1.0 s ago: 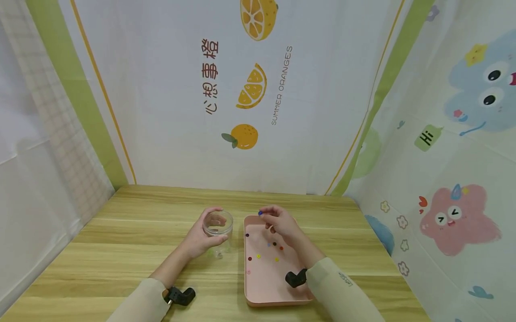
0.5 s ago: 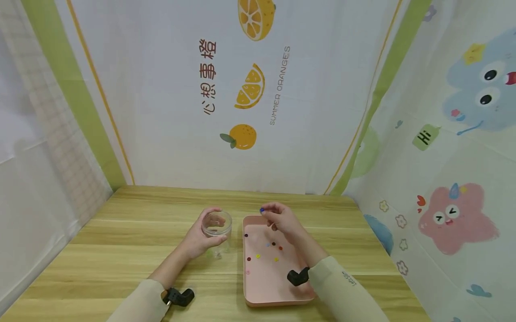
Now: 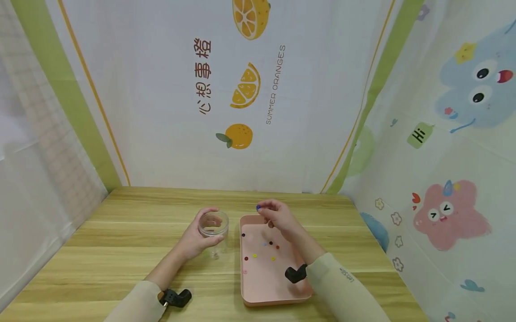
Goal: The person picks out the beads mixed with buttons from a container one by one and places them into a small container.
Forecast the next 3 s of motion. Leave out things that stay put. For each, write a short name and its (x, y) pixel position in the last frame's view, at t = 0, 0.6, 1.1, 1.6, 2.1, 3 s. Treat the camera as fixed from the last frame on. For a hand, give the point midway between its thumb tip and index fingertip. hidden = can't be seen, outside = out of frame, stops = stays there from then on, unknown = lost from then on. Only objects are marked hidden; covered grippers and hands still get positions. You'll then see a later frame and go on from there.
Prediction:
small blue bead: (259, 207) (254, 199) (242, 200) (230, 202) (221, 209) hidden
right hand: (254, 208) (249, 201) (238, 202) (226, 204) (216, 211) (213, 214)

